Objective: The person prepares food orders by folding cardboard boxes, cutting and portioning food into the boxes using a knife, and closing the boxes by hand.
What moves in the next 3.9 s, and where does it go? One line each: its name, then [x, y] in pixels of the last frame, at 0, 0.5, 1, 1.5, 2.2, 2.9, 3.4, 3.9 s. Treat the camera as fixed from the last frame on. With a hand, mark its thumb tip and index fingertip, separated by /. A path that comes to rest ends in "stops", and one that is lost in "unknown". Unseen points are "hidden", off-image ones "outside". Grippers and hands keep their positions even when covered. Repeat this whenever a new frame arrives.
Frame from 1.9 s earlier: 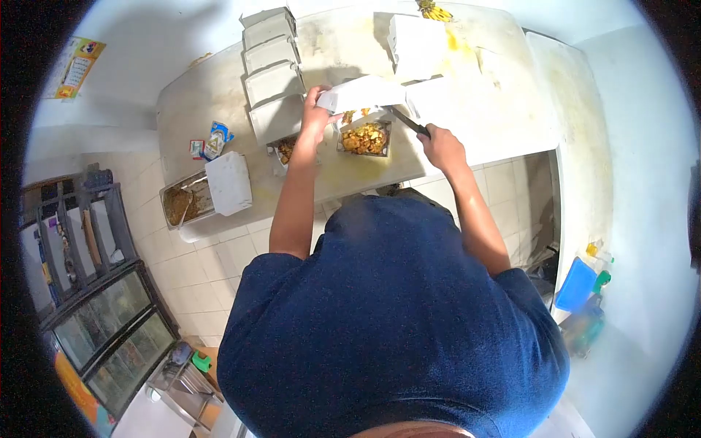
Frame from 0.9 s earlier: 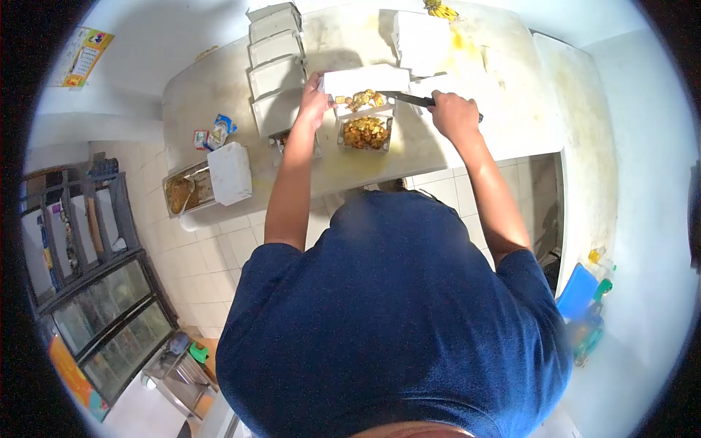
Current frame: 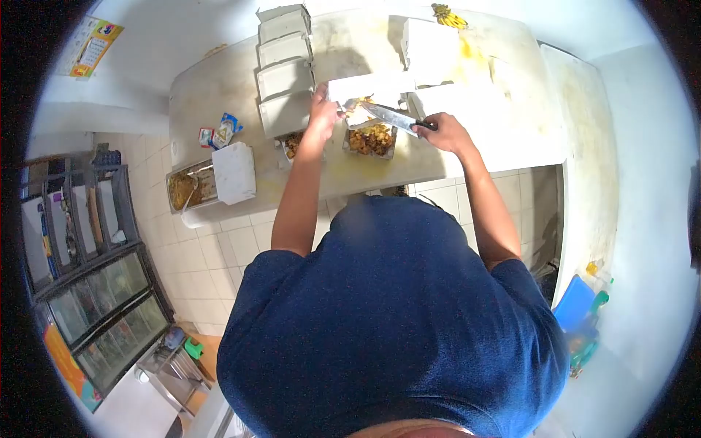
black-handled kitchen knife: [399, 118] [410, 108] [410, 105] [395, 111] [385, 123] [388, 128] [384, 113] [381, 121]
white cardboard food box: [368, 101] [365, 91] [355, 84] [361, 93] [357, 102] [358, 101] [361, 101] [353, 99]
left hand: [337, 93]/[337, 85] [337, 90]/[334, 83] [329, 87]/[322, 82] [331, 94]/[336, 92] [328, 101]/[331, 103] [322, 110]/[320, 107] [323, 115]/[335, 111] [324, 107]/[329, 106]
right hand: [416, 131]/[425, 130] [430, 121]/[440, 120] [428, 119]/[441, 121] [413, 123]/[426, 123] [404, 137]/[412, 141] [402, 137]/[412, 147] [394, 126]/[411, 137] [394, 133]/[401, 141]

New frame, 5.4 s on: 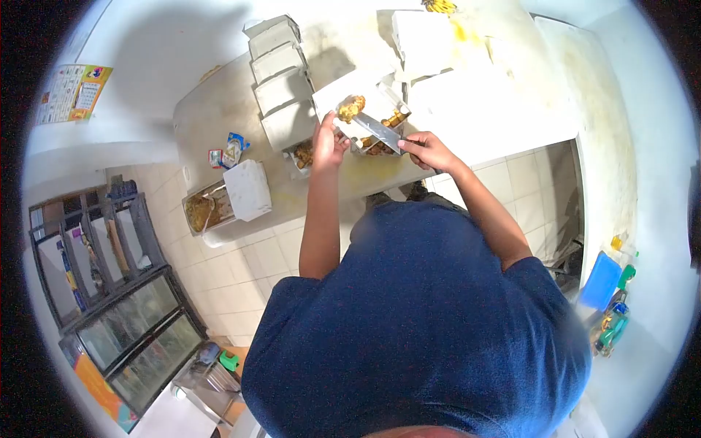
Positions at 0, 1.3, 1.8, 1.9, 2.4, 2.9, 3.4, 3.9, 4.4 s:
black-handled kitchen knife: [384, 135] [393, 104] [390, 107] [395, 104] [403, 97] [406, 96] [416, 104] [411, 117] [413, 124]
white cardboard food box: [360, 107] [332, 99] [347, 96] [346, 96] [353, 93] [371, 113] [362, 97] [367, 97] [371, 99]
left hand: [331, 110]/[334, 111] [299, 108]/[303, 103] [312, 100]/[309, 92] [310, 100]/[307, 92] [315, 93]/[315, 87] [337, 103]/[337, 94] [330, 101]/[324, 90] [336, 95]/[332, 84] [342, 94]/[338, 83]
right hand: [401, 142]/[408, 155] [414, 114]/[415, 105] [418, 108]/[405, 99] [424, 107]/[415, 98] [436, 109]/[438, 102] [426, 103]/[439, 99] [441, 111]/[449, 108] [429, 122]/[421, 115] [434, 132]/[428, 127]

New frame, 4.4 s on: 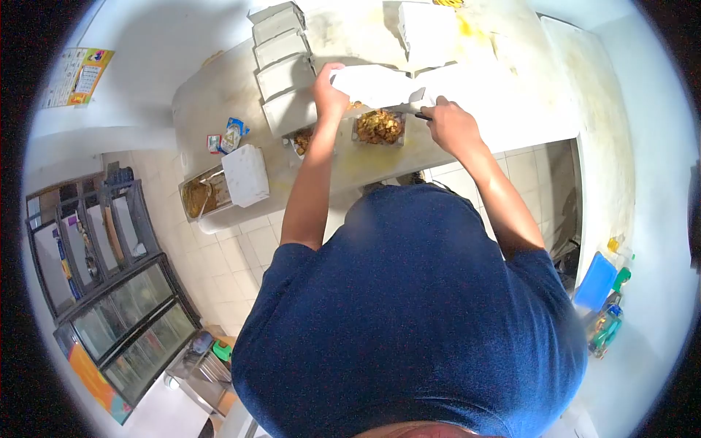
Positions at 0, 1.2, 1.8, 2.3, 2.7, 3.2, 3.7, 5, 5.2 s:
black-handled kitchen knife: [416, 113] [426, 112] [427, 110] [433, 108] [432, 108] [430, 110] [422, 111] [441, 104] [436, 104]
white cardboard food box: [375, 87] [388, 90] [390, 90] [393, 90] [392, 86] [363, 86] [363, 77] [367, 80] [368, 84]
left hand: [346, 80]/[343, 69] [363, 75]/[362, 65] [368, 78]/[363, 65] [365, 78]/[362, 64] [364, 74]/[360, 59] [323, 83]/[324, 73] [333, 82]/[322, 71] [328, 57]/[338, 52] [330, 60]/[339, 56]
right hand: [438, 121]/[431, 116] [435, 123]/[431, 116] [431, 122]/[433, 116] [439, 121]/[442, 116] [433, 111]/[440, 114] [452, 122]/[455, 121] [435, 125]/[439, 123] [451, 114]/[453, 112] [450, 123]/[452, 121]

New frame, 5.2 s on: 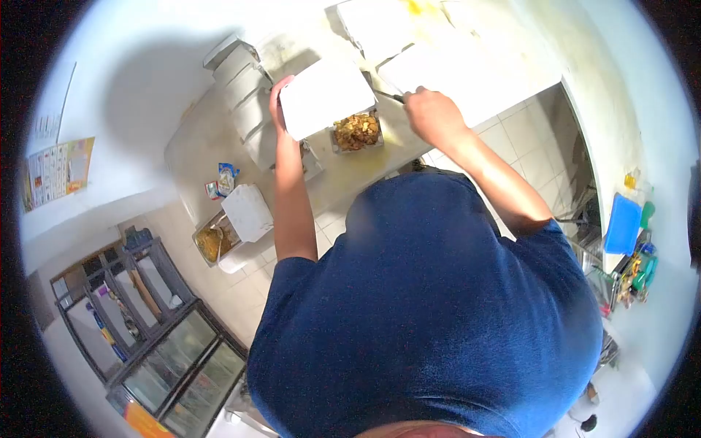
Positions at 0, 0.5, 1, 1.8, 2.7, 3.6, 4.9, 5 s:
black-handled kitchen knife: [392, 96] [385, 109] [400, 102] [401, 110] [382, 112] [409, 107] [391, 82] [383, 85]
white cardboard food box: [326, 97] [304, 111] [340, 109] [339, 117] [318, 125] [304, 123] [352, 122] [342, 125]
left hand: [283, 87]/[290, 80] [273, 107]/[274, 95] [295, 100]/[300, 90] [297, 124]/[298, 113] [291, 139]/[282, 134] [282, 146]/[273, 139] [316, 137]/[318, 124] [309, 146]/[310, 134]
right hand: [413, 111]/[414, 108] [407, 122]/[411, 118] [414, 109]/[410, 104] [409, 114]/[401, 106] [401, 114]/[394, 107] [421, 109]/[414, 102] [374, 99]/[389, 90] [367, 104]/[381, 95]

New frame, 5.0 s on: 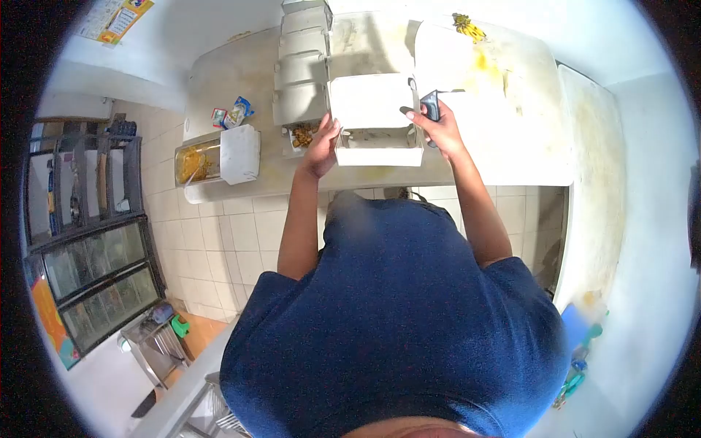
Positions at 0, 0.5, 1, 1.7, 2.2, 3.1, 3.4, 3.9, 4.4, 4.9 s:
black-handled kitchen knife: [430, 107] [385, 125] [373, 142] [380, 132] [394, 121] [421, 115] [408, 88] [400, 70] [395, 74] [373, 74]
white cardboard food box: [376, 120] [335, 162] [320, 169] [328, 160] [346, 153] [362, 142] [360, 103] [365, 83] [364, 85] [356, 88]
left hand: [336, 123]/[341, 114] [306, 167]/[315, 149] [299, 175]/[318, 153] [306, 168]/[321, 150] [317, 158]/[326, 145] [331, 138]/[333, 133] [348, 118]/[337, 119] [359, 97]/[346, 101] [358, 105]/[346, 107] [354, 105]/[340, 105]
right hand: [409, 115]/[424, 115] [372, 171]/[389, 162] [364, 180]/[373, 180] [370, 175]/[377, 171] [385, 170]/[389, 155] [390, 156]/[401, 141] [367, 134]/[395, 108] [361, 112]/[380, 91] [363, 117]/[379, 97] [360, 118]/[376, 93]

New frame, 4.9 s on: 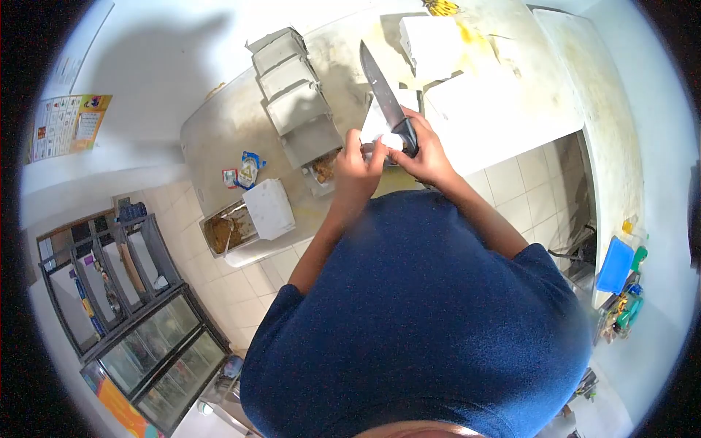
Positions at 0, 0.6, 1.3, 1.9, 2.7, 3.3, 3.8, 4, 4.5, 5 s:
black-handled kitchen knife: [388, 101] [407, 95] [490, 128] [479, 111] [425, 88] [441, 119] [417, 147] [399, 165] [413, 158] [401, 159]
white cardboard food box: [380, 124] [380, 110] [459, 107] [457, 92] stops
white cardboard box with a few food pieces: [318, 157] [318, 157] [318, 157] [318, 157] [318, 157] [318, 157] [318, 157] [318, 157] [331, 161] [335, 168]
left hand: [382, 140]/[367, 143] [380, 140]/[372, 133] [390, 144]/[390, 122] [363, 171]/[355, 156] [367, 120]/[363, 110] [358, 121]/[354, 118] [309, 166]/[304, 165] [305, 180]/[295, 178] [318, 178]/[310, 175] [320, 186]/[320, 180]
right hand: [391, 150]/[397, 119] [388, 140]/[397, 125] [464, 127]/[473, 139] [458, 103]/[462, 110] [424, 118]/[426, 113] [432, 146]/[437, 141] [424, 174]/[427, 168] [417, 183]/[415, 173] [430, 182]/[426, 166] [418, 180]/[419, 169]

